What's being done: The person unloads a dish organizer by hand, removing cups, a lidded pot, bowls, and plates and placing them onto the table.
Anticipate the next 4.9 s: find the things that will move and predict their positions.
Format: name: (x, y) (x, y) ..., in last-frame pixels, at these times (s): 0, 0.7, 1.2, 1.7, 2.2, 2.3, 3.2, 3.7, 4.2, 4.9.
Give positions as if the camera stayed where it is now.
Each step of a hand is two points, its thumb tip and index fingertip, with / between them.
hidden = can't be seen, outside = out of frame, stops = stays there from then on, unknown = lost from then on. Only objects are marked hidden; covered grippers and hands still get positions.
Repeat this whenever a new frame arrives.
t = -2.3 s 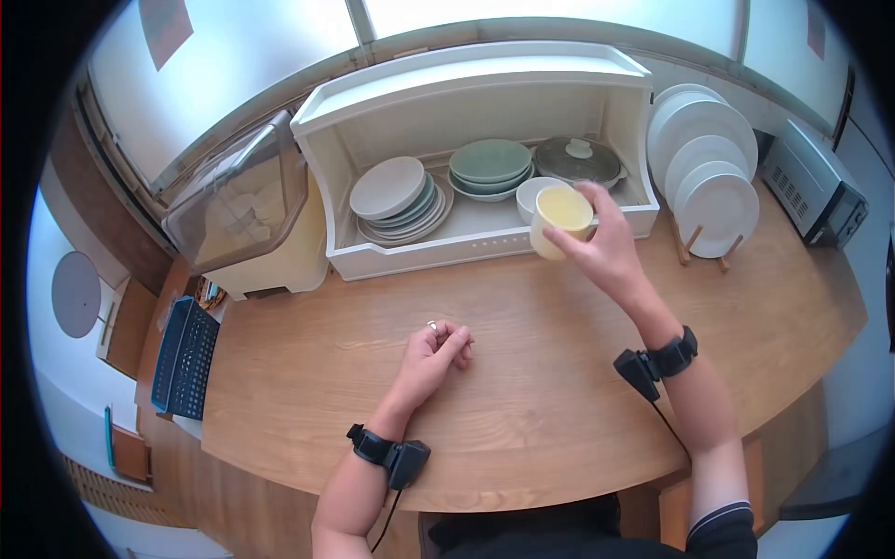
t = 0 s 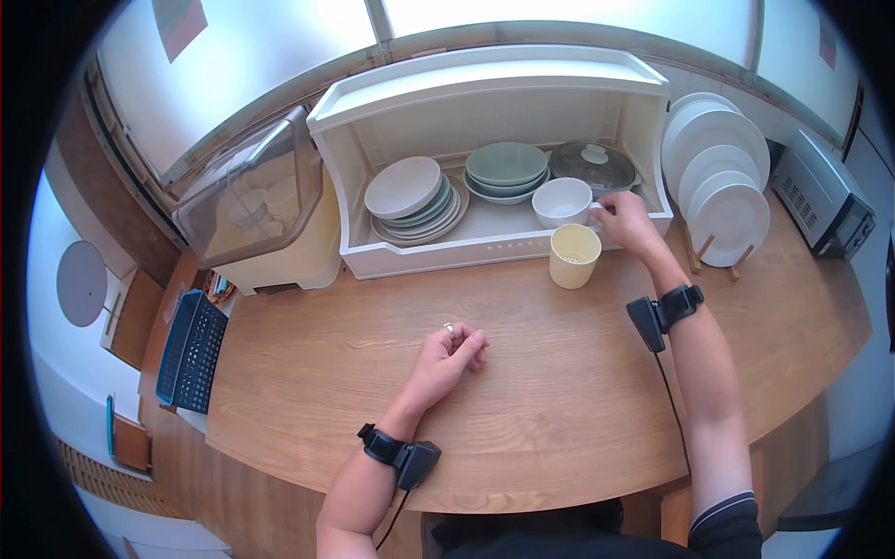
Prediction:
white mug: (562, 204) (618, 194) (639, 250) (631, 262) (628, 258) stops
right hand: (596, 211)/(600, 209) (653, 214)/(650, 217) (669, 272)/(666, 273) (660, 281)/(658, 282) (659, 275)/(657, 274) (658, 275)/(656, 272) (626, 174)/(631, 179) (629, 166)/(634, 178) (633, 171)/(636, 178) (632, 166)/(629, 170)

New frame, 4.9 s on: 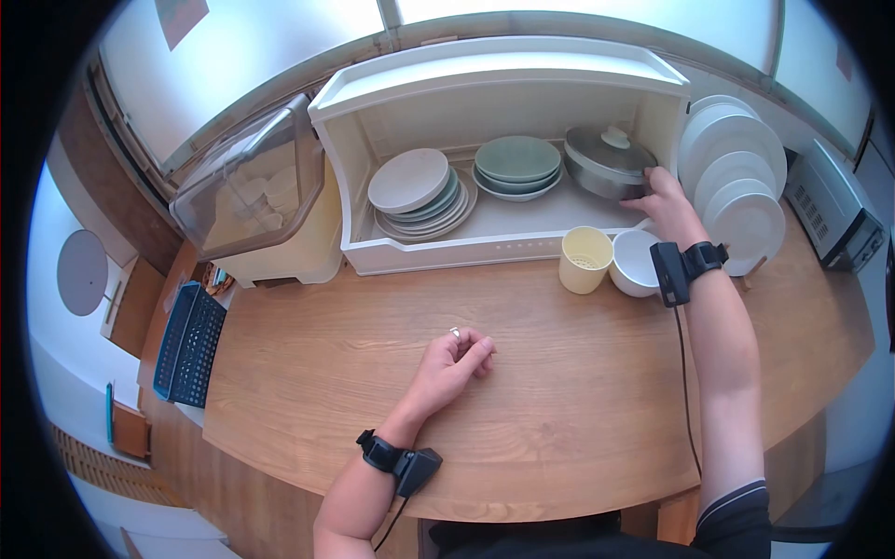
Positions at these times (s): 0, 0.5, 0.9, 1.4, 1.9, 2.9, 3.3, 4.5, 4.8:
steamer pot with glass lid: (610, 162) (597, 157) (596, 303) (606, 348) (618, 342) (644, 354) stops
right hand: (649, 168)/(645, 171) (668, 167)/(653, 165) (679, 301)/(657, 278) (676, 346)/(663, 325) (685, 336)/(673, 324) (693, 297)/(686, 280) (661, 280)/(648, 274) (657, 264)/(647, 266) (650, 268)/(642, 272)

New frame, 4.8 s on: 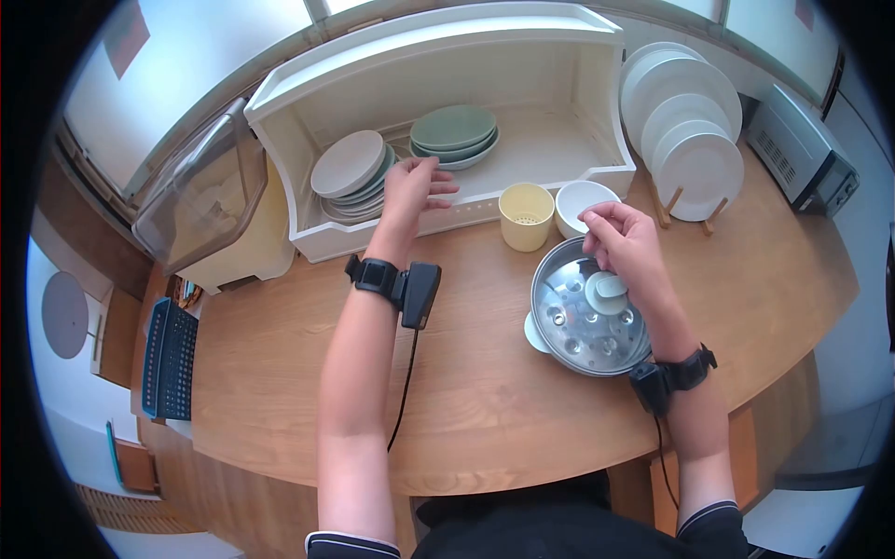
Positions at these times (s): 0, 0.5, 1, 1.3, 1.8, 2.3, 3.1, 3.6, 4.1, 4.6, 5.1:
teal bowl: (452, 127) (452, 127) (453, 126) (453, 127) (441, 113) (426, 224) (463, 257) (474, 253) (485, 247) (486, 290) (486, 290)
teal bowl: (454, 154) (454, 154) (454, 154) (454, 154) (454, 154) (454, 154) (454, 154) (454, 154) (454, 154) (454, 154) (461, 129)
left hand: (437, 156)/(436, 164) (439, 135)/(447, 151) (440, 144)/(445, 147) (432, 139)/(441, 142) (416, 124)/(426, 132) (379, 257)/(393, 268) (425, 289)/(440, 301) (436, 284)/(450, 297) (446, 266)/(459, 291) (425, 165)/(430, 178) (440, 147)/(442, 161)

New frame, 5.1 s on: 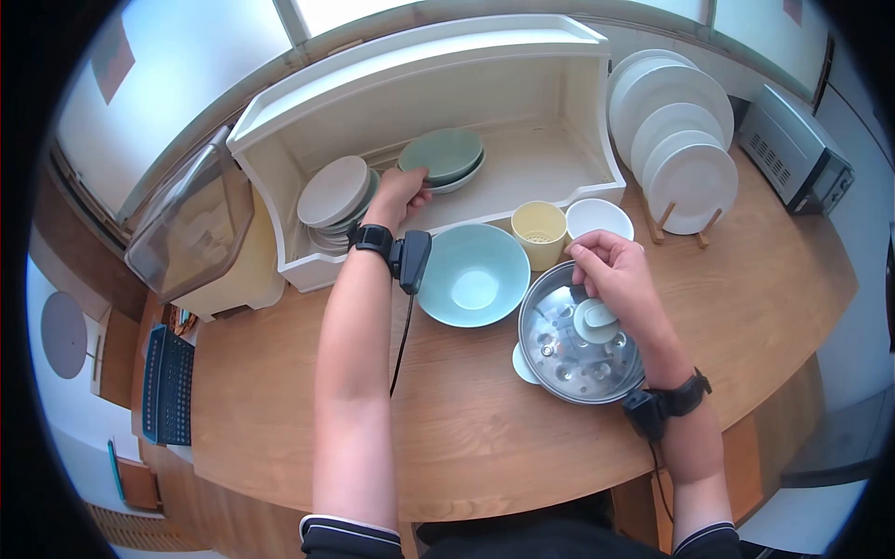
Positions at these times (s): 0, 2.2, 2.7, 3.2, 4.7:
teal bowl: (442, 155) (467, 280) (467, 277) (476, 320) (476, 320)
large white bowl with patterned rim: (452, 186) (452, 186) (452, 186) (452, 186) (432, 152)
left hand: (424, 172)/(427, 186) (422, 292)/(427, 309) (425, 294)/(425, 312) (416, 273)/(404, 300) (405, 183)/(416, 185)

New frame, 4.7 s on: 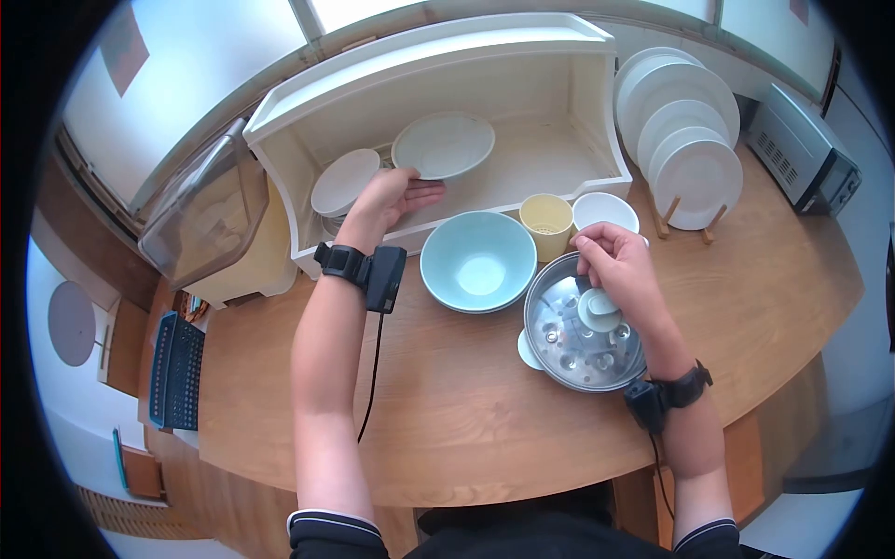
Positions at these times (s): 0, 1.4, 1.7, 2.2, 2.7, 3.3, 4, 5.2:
large white bowl with patterned rim: (443, 145) (473, 255) stops
shallow white bowl: (345, 182) (345, 182) (345, 182) (345, 182) (345, 182) (345, 182) (337, 175) (368, 301)
left hand: (416, 174)/(427, 177) (429, 285)/(438, 277) (430, 285)/(441, 282) (433, 284)/(441, 282) (401, 264)/(410, 264) (337, 201)/(347, 206) (327, 198)/(333, 196) (356, 335)/(353, 325)

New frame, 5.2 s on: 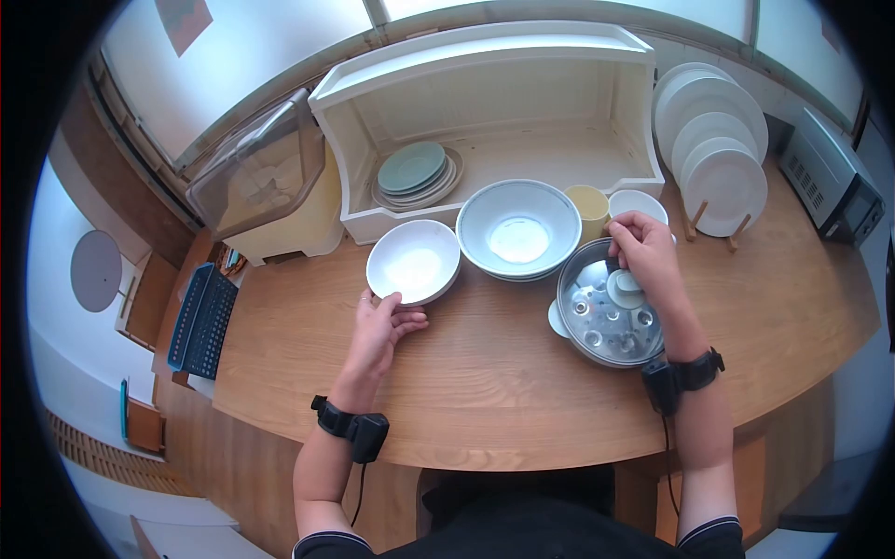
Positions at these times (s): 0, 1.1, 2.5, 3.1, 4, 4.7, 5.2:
stack of plates: (417, 175) (417, 175) (417, 175) (412, 172) (417, 170) (405, 154) (397, 206)
left hand: (397, 292)/(394, 285) (407, 283)/(409, 280) (384, 180)/(381, 184) (387, 181)/(387, 186) (392, 175)/(391, 181) (372, 164)/(372, 171) (355, 225)/(353, 220)
right hand: (612, 225)/(606, 229) (612, 225)/(607, 229) (479, 172)/(484, 177) (448, 160)/(459, 163) (451, 166)/(451, 174) (458, 149)/(456, 154) (468, 194)/(474, 198)

